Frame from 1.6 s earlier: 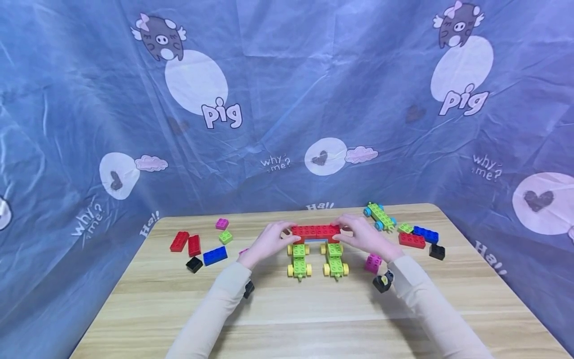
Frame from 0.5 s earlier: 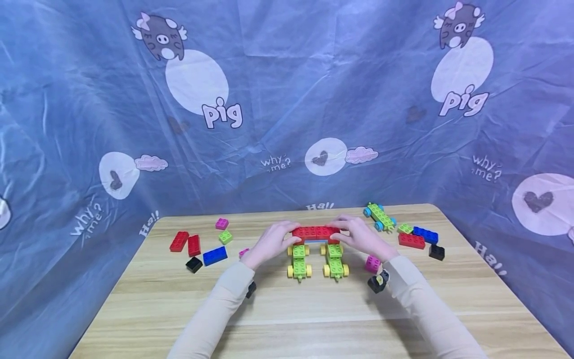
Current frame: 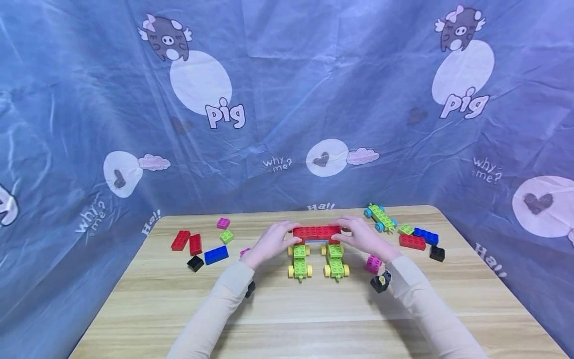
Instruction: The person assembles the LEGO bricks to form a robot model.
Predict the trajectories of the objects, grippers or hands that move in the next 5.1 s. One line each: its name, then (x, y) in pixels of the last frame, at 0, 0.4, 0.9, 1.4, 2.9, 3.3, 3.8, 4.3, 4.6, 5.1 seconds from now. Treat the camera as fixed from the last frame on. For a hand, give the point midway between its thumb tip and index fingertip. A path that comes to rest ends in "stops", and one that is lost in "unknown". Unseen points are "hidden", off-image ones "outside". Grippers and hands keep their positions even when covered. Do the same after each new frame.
black square brick: (196, 263) (196, 263) (196, 263) (196, 263) (196, 263) (196, 262) (195, 262) (196, 254) (210, 242) (238, 234)
left hand: (308, 234) (303, 233) (301, 234) (287, 234) (198, 260) (198, 268) (196, 269) (198, 256) (212, 245) (241, 235)

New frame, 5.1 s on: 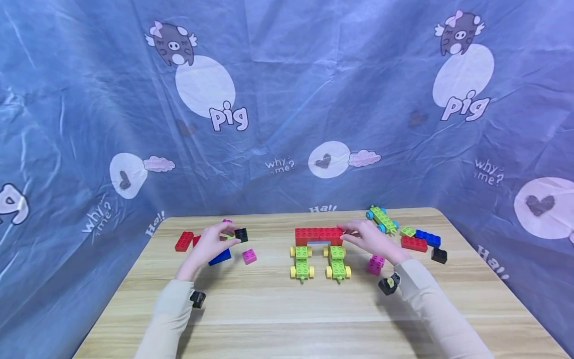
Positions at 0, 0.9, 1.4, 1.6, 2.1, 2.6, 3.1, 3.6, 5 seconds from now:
black square brick: (240, 234) (282, 230) (291, 228) stops
left hand: (243, 236) (285, 231) (294, 229) (295, 229) (296, 231) stops

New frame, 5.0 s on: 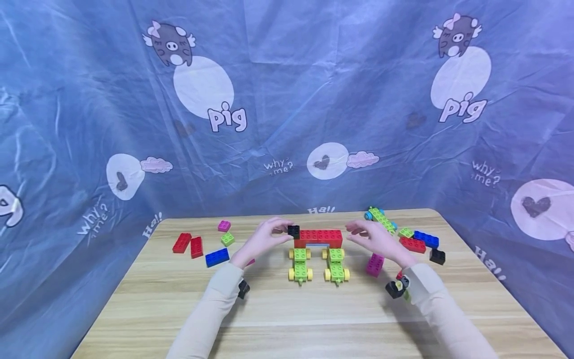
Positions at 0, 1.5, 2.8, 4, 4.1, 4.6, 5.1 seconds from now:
black square brick: (438, 256) (436, 256) (430, 247) (373, 234) (370, 233) (356, 232) (345, 231)
right hand: (354, 234) (449, 253) (440, 249) (383, 234) (379, 233) (364, 231) (354, 231)

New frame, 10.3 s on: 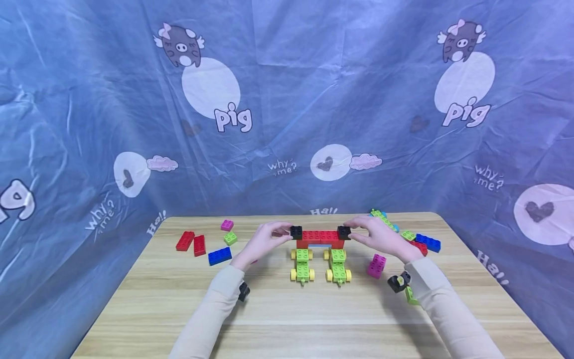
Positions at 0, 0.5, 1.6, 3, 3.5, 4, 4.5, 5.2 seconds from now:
lime green square brick: (231, 238) (231, 238) (231, 239) (237, 225) (256, 214) (285, 214) (307, 220) (314, 228)
left hand: (297, 234) (288, 230) (234, 235) (240, 227) (260, 217) (290, 216) (312, 222) (320, 228)

